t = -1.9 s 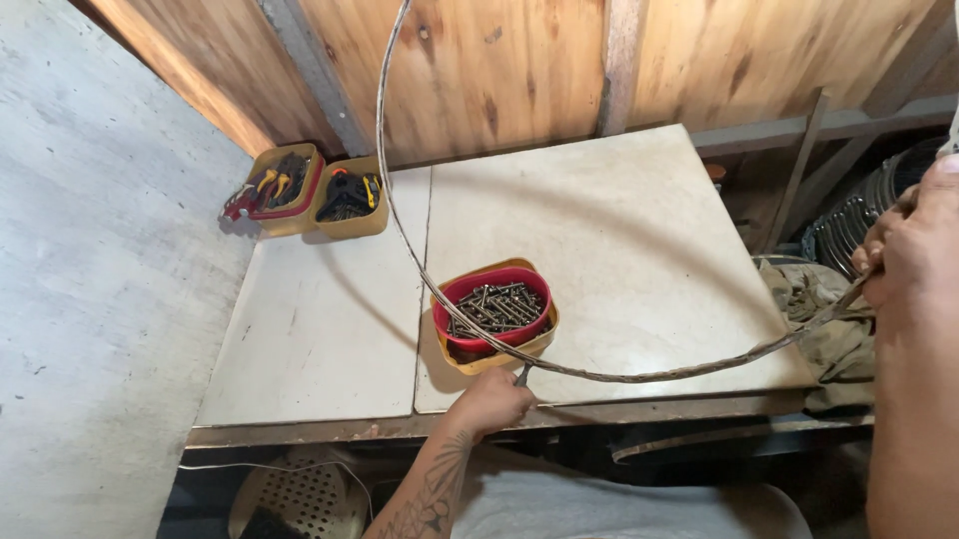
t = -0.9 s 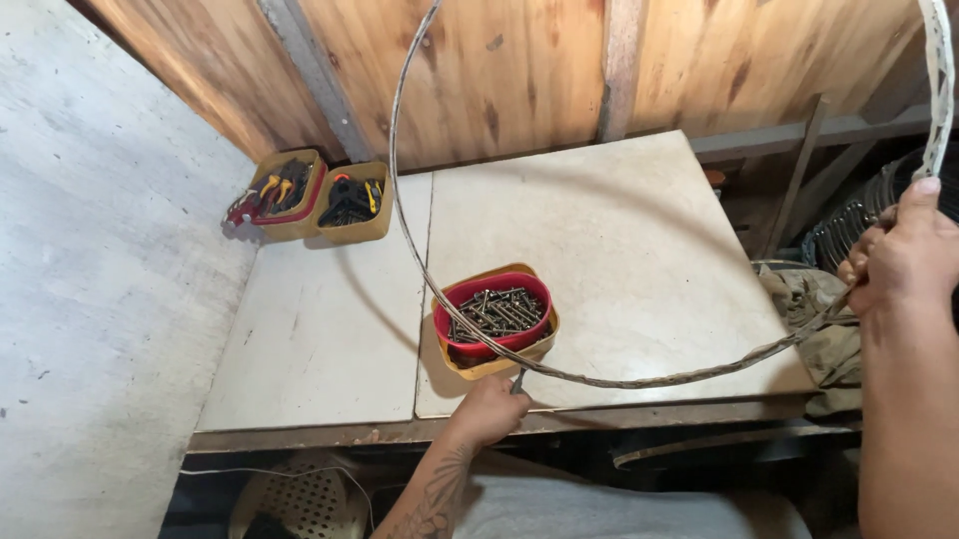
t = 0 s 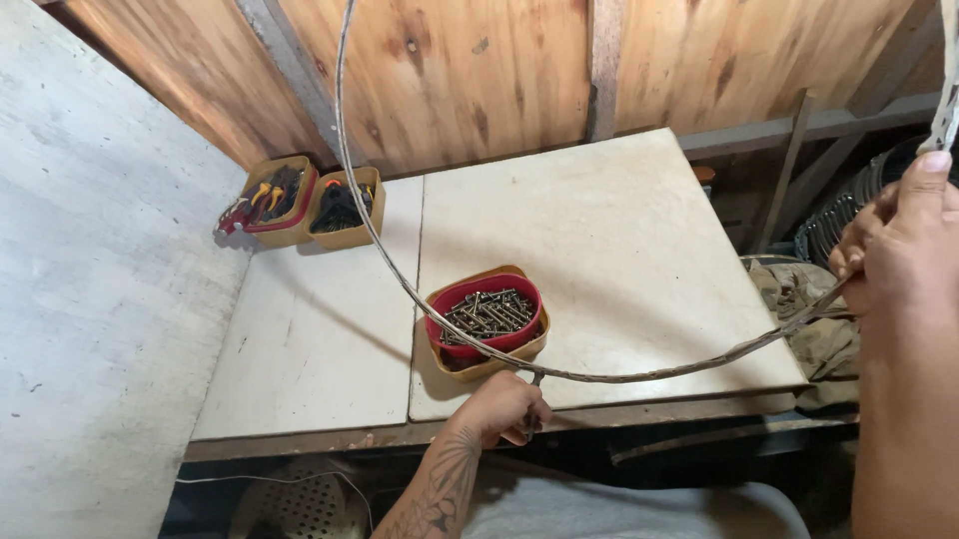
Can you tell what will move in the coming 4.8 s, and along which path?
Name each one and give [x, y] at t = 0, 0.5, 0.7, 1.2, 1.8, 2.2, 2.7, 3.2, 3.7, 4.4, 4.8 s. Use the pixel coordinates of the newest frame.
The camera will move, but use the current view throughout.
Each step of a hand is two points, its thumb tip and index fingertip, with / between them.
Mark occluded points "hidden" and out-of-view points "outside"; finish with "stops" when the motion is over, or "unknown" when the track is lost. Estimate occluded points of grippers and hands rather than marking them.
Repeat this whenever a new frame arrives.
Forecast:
small dark metal pliers: [533, 389] [535, 389] [535, 394] [533, 397] [518, 382] [523, 382] [523, 385] [522, 379] [528, 388] [522, 390] [517, 380]
left hand: [546, 415]/[541, 421] [543, 412]/[539, 418] [547, 418]/[529, 420] [540, 422]/[524, 425] [529, 406]/[520, 411] [534, 405]/[519, 404] [531, 402]/[532, 405] [528, 398]/[531, 412] [537, 411]/[515, 413] [529, 406]/[521, 419] [520, 403]/[528, 408]
right hand: [946, 159]/[890, 199] [942, 161]/[890, 201] [911, 169]/[872, 215] [877, 200]/[848, 243] [908, 189]/[856, 228] [921, 185]/[865, 224] [931, 182]/[868, 230] [924, 183]/[865, 231] [879, 177]/[845, 226] [871, 194]/[840, 233] [896, 189]/[853, 225]

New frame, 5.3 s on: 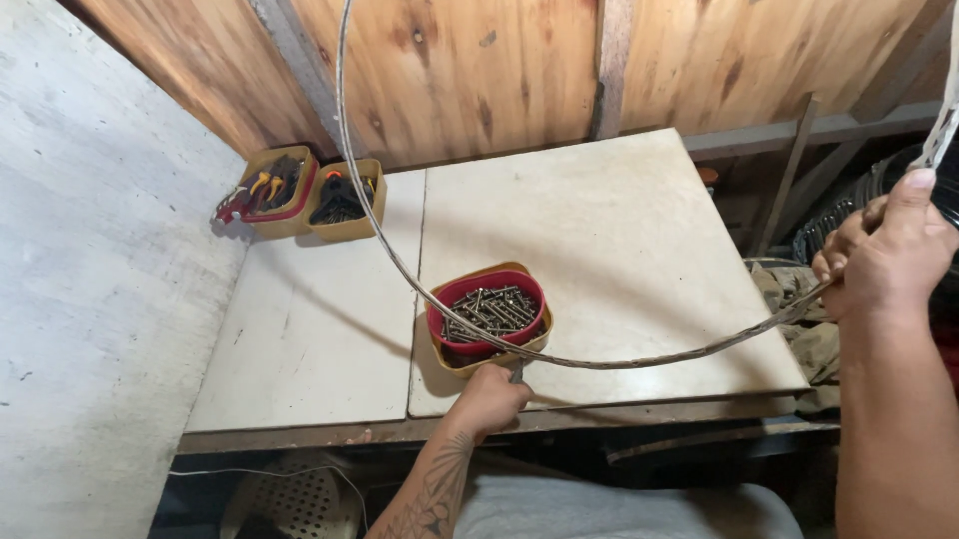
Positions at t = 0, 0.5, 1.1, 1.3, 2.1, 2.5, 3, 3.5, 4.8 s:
large thin metal rim hoop: [637, 362] [635, 366] [635, 367] [639, 366] [640, 369] [637, 370] [638, 370] [645, 372] [650, 378]
small dark metal pliers: [517, 374] [520, 378] [523, 380] [529, 381] stops
left hand: [524, 396]/[511, 395] [523, 399]/[509, 404] [528, 399]/[517, 408] [537, 403]/[524, 406] [535, 397]/[529, 401] [534, 405]/[516, 408] [536, 402]/[519, 406] [546, 409]/[533, 405] [539, 386]/[543, 403]
right hand: [935, 174]/[875, 217] [904, 182]/[858, 224] [910, 200]/[860, 234] [919, 193]/[868, 231] [931, 189]/[876, 229] [902, 182]/[860, 229] [890, 193]/[852, 233] [921, 196]/[875, 237] outside/[907, 248]

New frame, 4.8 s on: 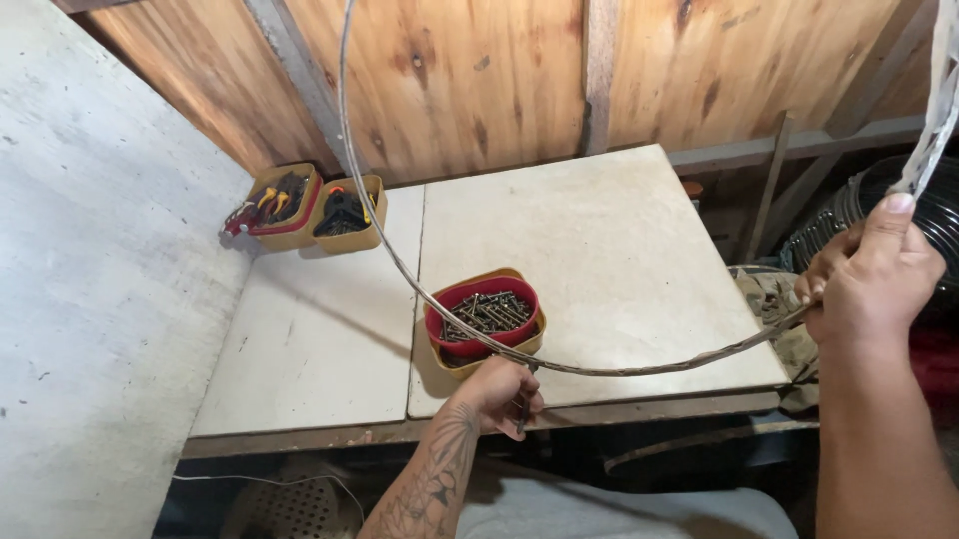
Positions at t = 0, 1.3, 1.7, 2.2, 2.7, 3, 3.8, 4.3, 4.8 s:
large thin metal rim hoop: [637, 371] [626, 374] [623, 372] [626, 367] [620, 368] [618, 373] [623, 424] [624, 428] [637, 423]
small dark metal pliers: [526, 385] [526, 384] [516, 382] [519, 381] [521, 389] [522, 394] [431, 392] [388, 369] [389, 368]
left hand: [534, 385]/[537, 400] [540, 405]/[526, 404] [529, 406]/[515, 404] [522, 402]/[528, 415] [527, 412]/[513, 416] [525, 415]/[509, 420] [434, 412]/[449, 410] [390, 370]/[398, 370] [394, 372]/[401, 372]
right hand: [905, 196]/[863, 242] [871, 219]/[830, 254] [858, 218]/[815, 251] [869, 200]/[822, 238] [842, 192]/[806, 236] [826, 204]/[796, 244] [787, 256]/[774, 288] [756, 298]/[741, 323] [764, 302]/[743, 320]

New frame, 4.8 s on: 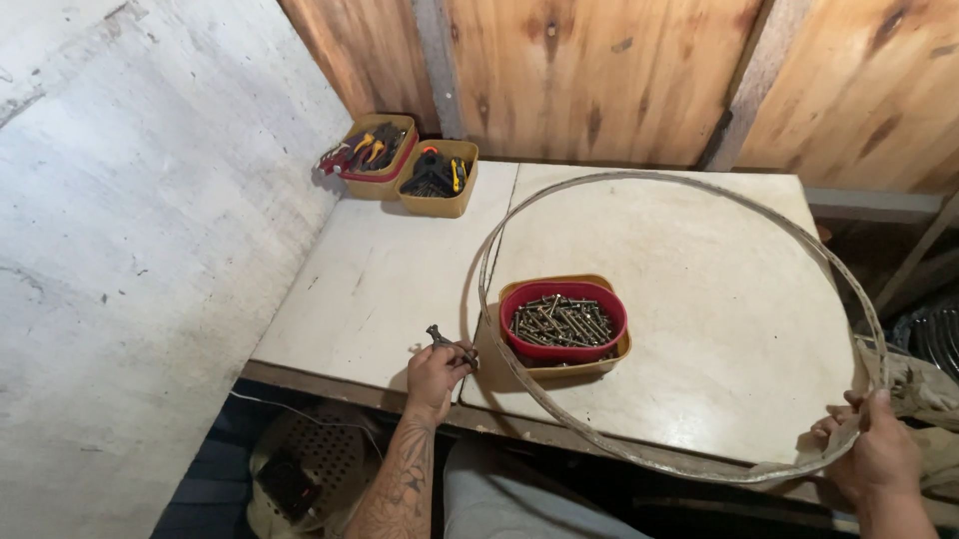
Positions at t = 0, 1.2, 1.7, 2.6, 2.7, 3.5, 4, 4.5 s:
large thin metal rim hoop: [689, 472] [695, 474] [672, 475] [642, 469] [643, 468] [663, 456] [702, 476] [728, 425]
small dark metal pliers: [448, 346] [444, 345] [439, 347] [435, 348] [435, 347] [473, 374] [495, 380] [567, 396]
left hand: [452, 351]/[459, 353] [448, 350]/[454, 352] [444, 352]/[449, 355] [439, 356]/[445, 357] [440, 356]/[445, 357] [480, 387]/[487, 386] [506, 393]/[515, 386] [583, 421]/[593, 421]
right hand: [886, 387]/[850, 399] [881, 386]/[848, 394] [879, 389]/[843, 396] [870, 392]/[837, 395] [872, 390]/[835, 393] [945, 343]/[921, 346] outside outside

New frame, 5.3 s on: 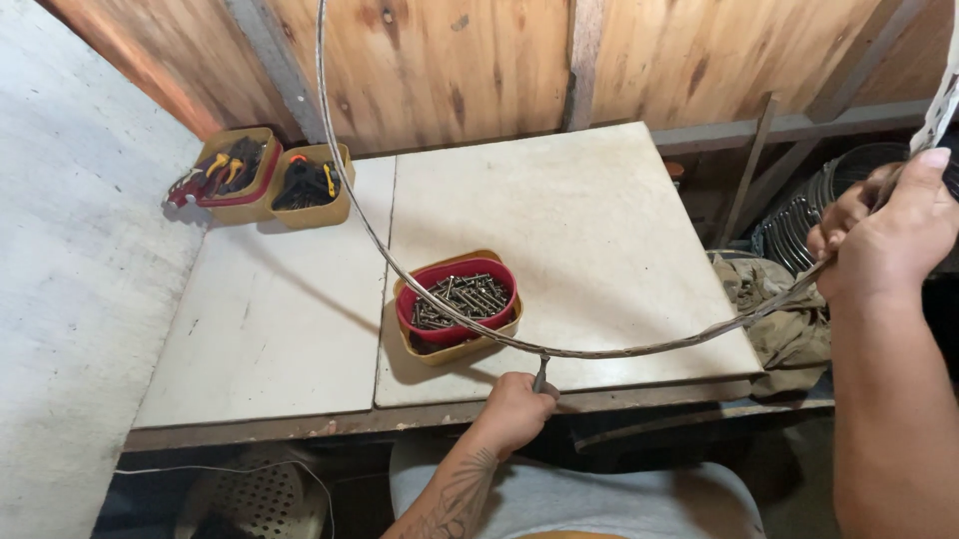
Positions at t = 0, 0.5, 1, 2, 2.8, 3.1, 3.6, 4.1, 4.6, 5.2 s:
small dark metal pliers: [539, 379] [531, 378] [528, 376] [523, 374] [519, 380] [498, 368] [507, 369] [510, 366] [508, 371] [510, 374]
left hand: [547, 403]/[558, 403] [541, 398]/[529, 404] [537, 397]/[525, 402] [531, 396]/[531, 403] [521, 397]/[505, 405] [513, 384]/[496, 396] [518, 391]/[508, 398] [520, 388]/[516, 390] [517, 395]/[494, 396] [522, 394]/[512, 402]
right hand: [944, 157]/[874, 186] [921, 169]/[855, 199] [917, 177]/[848, 207] [903, 185]/[837, 214] [862, 201]/[817, 226] [897, 178]/[843, 211] [906, 179]/[851, 218] [933, 183]/[867, 222] [902, 179]/[854, 224] [904, 188]/[852, 227]

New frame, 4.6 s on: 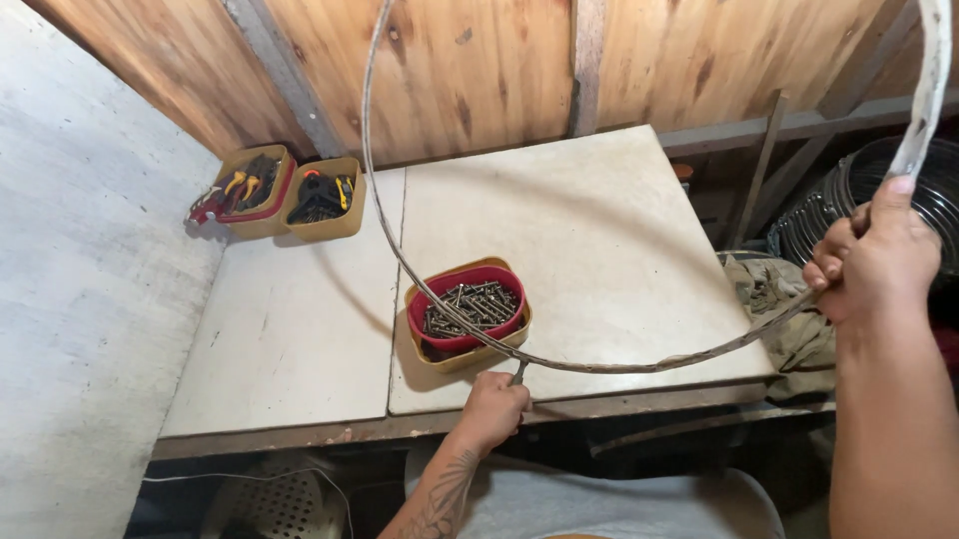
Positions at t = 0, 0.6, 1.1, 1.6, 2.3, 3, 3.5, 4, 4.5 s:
left hand: [527, 401]/[504, 402] [532, 400]/[521, 408] [538, 406]/[522, 410] [531, 402]/[532, 406] [538, 405]/[532, 416] [529, 404]/[515, 411] [528, 402]/[527, 407] [526, 403]/[518, 406] [529, 405]/[512, 415]
right hand: [910, 176]/[863, 222] [913, 185]/[861, 226] [926, 186]/[868, 228] [949, 190]/[884, 229] [875, 183]/[840, 225] [889, 202]/[837, 239] [917, 194]/[853, 229] [910, 181]/[852, 224] [874, 190]/[833, 228]

